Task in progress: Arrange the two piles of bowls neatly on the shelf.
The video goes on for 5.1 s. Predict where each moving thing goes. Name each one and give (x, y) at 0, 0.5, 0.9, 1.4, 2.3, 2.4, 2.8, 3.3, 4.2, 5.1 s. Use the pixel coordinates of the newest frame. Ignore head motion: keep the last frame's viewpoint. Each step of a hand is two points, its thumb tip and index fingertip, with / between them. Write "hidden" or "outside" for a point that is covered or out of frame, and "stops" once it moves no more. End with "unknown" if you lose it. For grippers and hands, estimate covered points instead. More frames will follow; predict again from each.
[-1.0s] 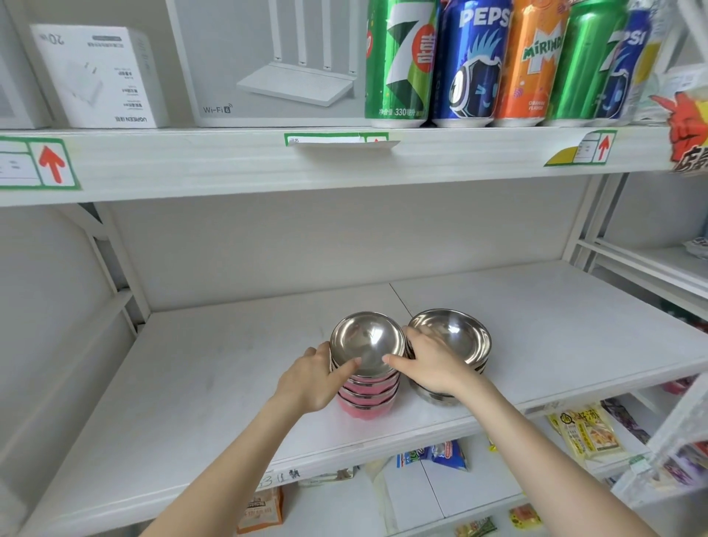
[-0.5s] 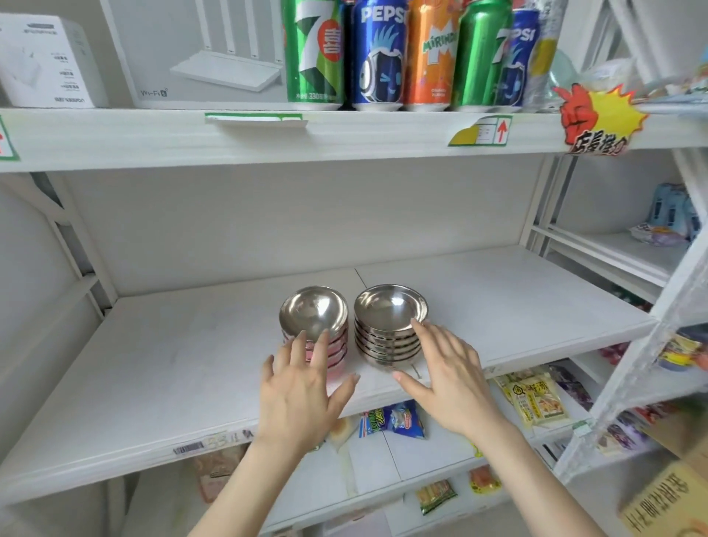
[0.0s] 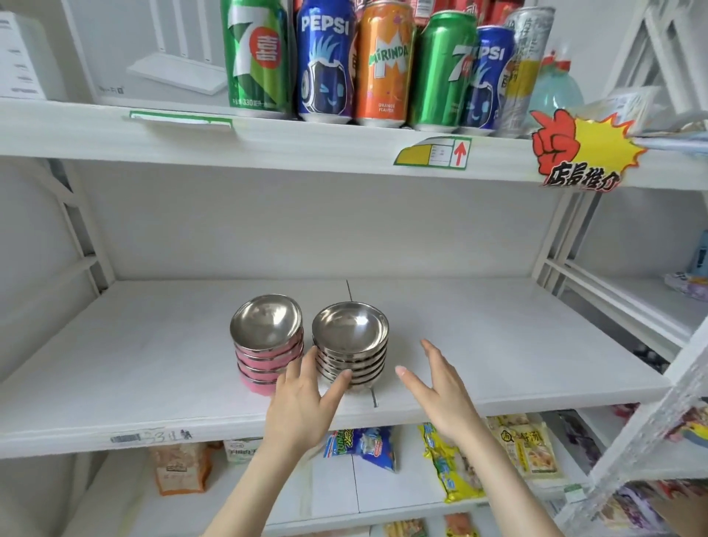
stack of silver steel bowls: (351, 343) (351, 343) (364, 341) (452, 330) (604, 324) (609, 326) (607, 332) stops
left hand: (346, 369)/(316, 341) (334, 338)/(318, 343) (349, 336)/(334, 332) (453, 323)/(432, 316) (635, 310)/(600, 311) (641, 312)/(610, 312) (649, 316)/(602, 317) (641, 341)/(590, 322) (467, 372)/(439, 337) (248, 331)/(223, 311)
right hand: (398, 366)/(421, 334) (374, 335)/(376, 335) (387, 337)/(381, 338) (486, 327)/(467, 328) (660, 316)/(629, 318) (667, 317)/(633, 321) (671, 325)/(635, 328) (672, 341)/(675, 319) (510, 361)/(513, 322) (289, 327)/(313, 314)

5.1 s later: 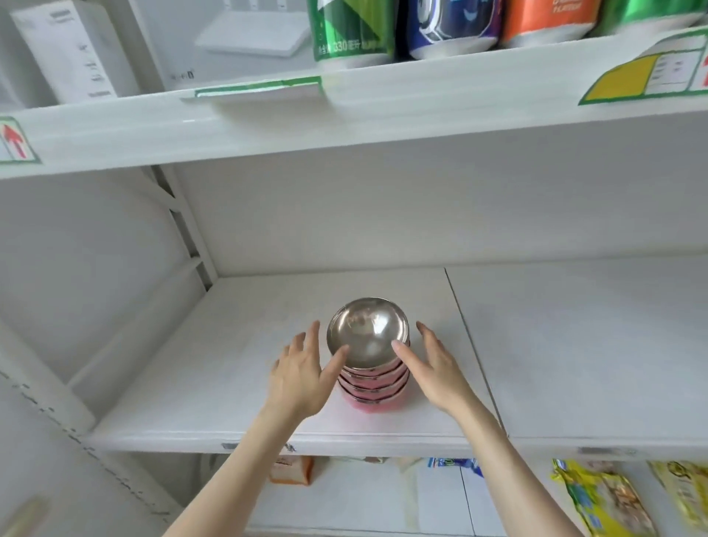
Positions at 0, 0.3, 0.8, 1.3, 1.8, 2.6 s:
stack of pink steel-lined bowls: (370, 352) (372, 352) (389, 343) (479, 331) (629, 345) outside
left hand: (346, 345)/(317, 319) (337, 340)/(342, 348) (351, 334)/(361, 338) (470, 319)/(453, 326) (672, 335)/(604, 339) outside
right hand: (393, 341)/(418, 320) (391, 336)/(382, 342) (414, 328)/(397, 332) (539, 310)/(509, 317) outside/(697, 332) outside

